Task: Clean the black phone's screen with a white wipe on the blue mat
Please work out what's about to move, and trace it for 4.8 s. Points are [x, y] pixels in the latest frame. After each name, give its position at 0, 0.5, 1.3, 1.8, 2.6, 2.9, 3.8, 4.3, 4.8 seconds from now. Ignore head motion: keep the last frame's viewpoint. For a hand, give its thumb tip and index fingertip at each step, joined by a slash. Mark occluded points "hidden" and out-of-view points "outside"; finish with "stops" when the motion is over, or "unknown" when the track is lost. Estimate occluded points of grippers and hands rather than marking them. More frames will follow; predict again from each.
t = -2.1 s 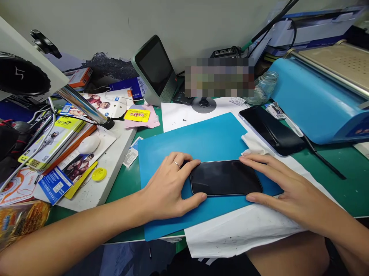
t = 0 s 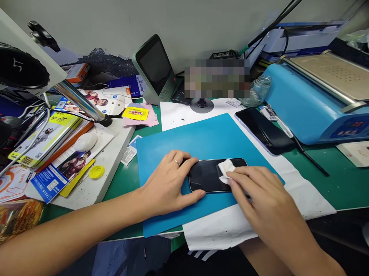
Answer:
small white wipe: [227, 170] [203, 171] [194, 176] [207, 179] [234, 168] [239, 170] [234, 164] [198, 169] [202, 161]
left hand: [203, 190]/[200, 161] [201, 188]/[200, 161] [204, 190]/[202, 162] [204, 190]/[201, 161] [202, 191]/[202, 162] [202, 191]/[201, 162] [203, 191]/[202, 162] [204, 189]/[203, 149] [205, 190]/[202, 145]
right hand: [233, 181]/[225, 177] [212, 182]/[199, 175] [214, 190]/[195, 181] [227, 193]/[208, 184] [254, 191]/[233, 173] [258, 193]/[236, 173] [252, 190]/[232, 172] [213, 190]/[195, 173] [209, 183]/[198, 165]

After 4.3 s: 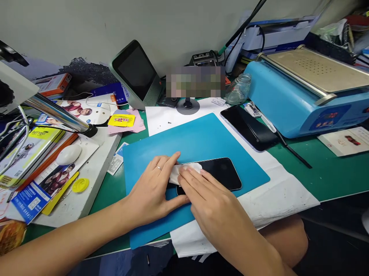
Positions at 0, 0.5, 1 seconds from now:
small white wipe: [182, 172] [185, 164] [222, 159]
left hand: [188, 192]/[184, 152] [189, 193]/[182, 149] [189, 196]/[185, 160]
right hand: [196, 193]/[179, 176] [192, 186]/[181, 168] [231, 186]/[222, 160]

